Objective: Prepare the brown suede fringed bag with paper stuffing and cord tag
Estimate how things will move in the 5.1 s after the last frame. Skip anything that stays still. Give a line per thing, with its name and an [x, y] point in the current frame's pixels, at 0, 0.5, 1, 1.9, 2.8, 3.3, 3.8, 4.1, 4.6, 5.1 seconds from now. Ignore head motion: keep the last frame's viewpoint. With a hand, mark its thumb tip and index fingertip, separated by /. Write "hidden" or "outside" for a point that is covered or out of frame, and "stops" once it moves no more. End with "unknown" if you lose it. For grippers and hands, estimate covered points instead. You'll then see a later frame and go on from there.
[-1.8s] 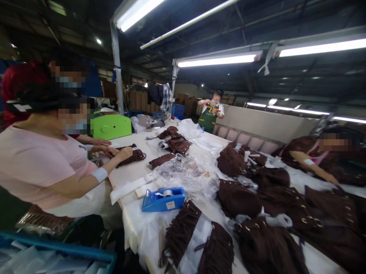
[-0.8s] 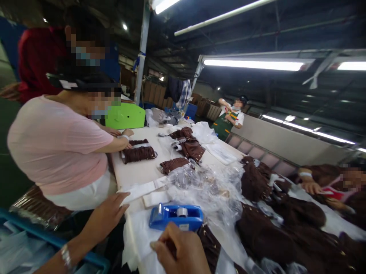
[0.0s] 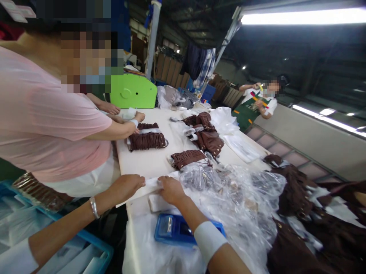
white paper strip: [146, 187] [148, 186] [149, 187] [152, 184] [145, 184] [160, 180] [154, 173] [152, 175] [147, 177] [140, 185]
left hand: [144, 183]/[143, 186] [143, 182]/[146, 183] [138, 188]/[146, 188] [133, 189]/[146, 186] [132, 183]/[145, 178] [154, 188]/[155, 183] [153, 174]/[153, 178] [153, 175]/[152, 182] [144, 167]/[149, 182] [142, 172]/[150, 179]
right hand: [160, 191]/[159, 181] [153, 186]/[155, 181] [153, 191]/[152, 184] [167, 185]/[161, 176] [146, 190]/[153, 179] [167, 173]/[164, 177] [156, 183]/[156, 183] [154, 185]/[154, 187] [153, 186]/[153, 189] [147, 191]/[148, 186]

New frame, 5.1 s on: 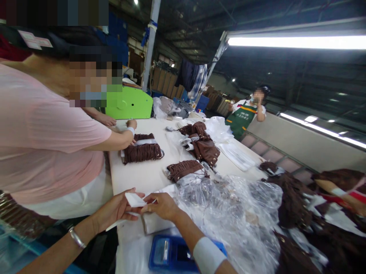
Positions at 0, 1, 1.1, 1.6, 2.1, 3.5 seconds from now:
white paper strip: [134, 202] [135, 202] [133, 206] [139, 203] [144, 199] [136, 194]
left hand: [136, 188]/[144, 194] [136, 192]/[143, 200] [137, 195]/[142, 198] [142, 199]/[146, 196] unknown
right hand: [141, 209]/[143, 203] [148, 202]/[150, 206] [148, 202]/[149, 206] [150, 205]/[148, 204] [155, 189]/[153, 197] [140, 202]/[144, 206]

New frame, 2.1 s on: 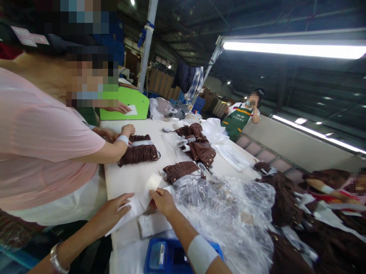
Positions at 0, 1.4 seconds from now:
white paper strip: [139, 202] [131, 197]
right hand: [151, 192]/[149, 200] [136, 206]/[139, 210]

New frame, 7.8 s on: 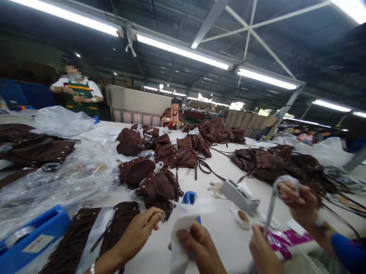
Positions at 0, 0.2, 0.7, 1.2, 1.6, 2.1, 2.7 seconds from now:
white paper strip: [182, 232] [177, 227] [170, 215] [165, 222] [161, 226] [157, 239] [156, 240]
brown suede fringed bag: [160, 190] [160, 188] [157, 182] [149, 172] [151, 177] stops
left hand: [159, 215]/[162, 218] [155, 219]/[165, 205] [150, 192]/[159, 185] [143, 181]/[150, 177] [152, 238]/[152, 221] outside/[151, 270] [151, 265]/[162, 247]
right hand: [178, 237]/[171, 232] [182, 220]/[178, 213] [169, 196]/[167, 200] unknown

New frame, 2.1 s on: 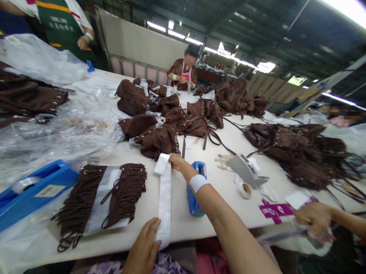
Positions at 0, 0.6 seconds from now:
left hand: [154, 239]/[158, 222] [158, 216]/[168, 205]
right hand: [163, 153]/[161, 156] [160, 161]/[161, 166]

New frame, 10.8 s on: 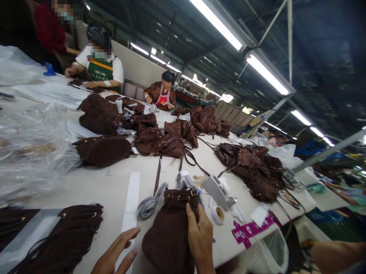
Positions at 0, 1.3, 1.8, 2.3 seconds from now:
brown suede fringed bag: [172, 232] [116, 209] hidden hidden
left hand: [136, 246]/[140, 225] [70, 227]/[76, 211] outside outside

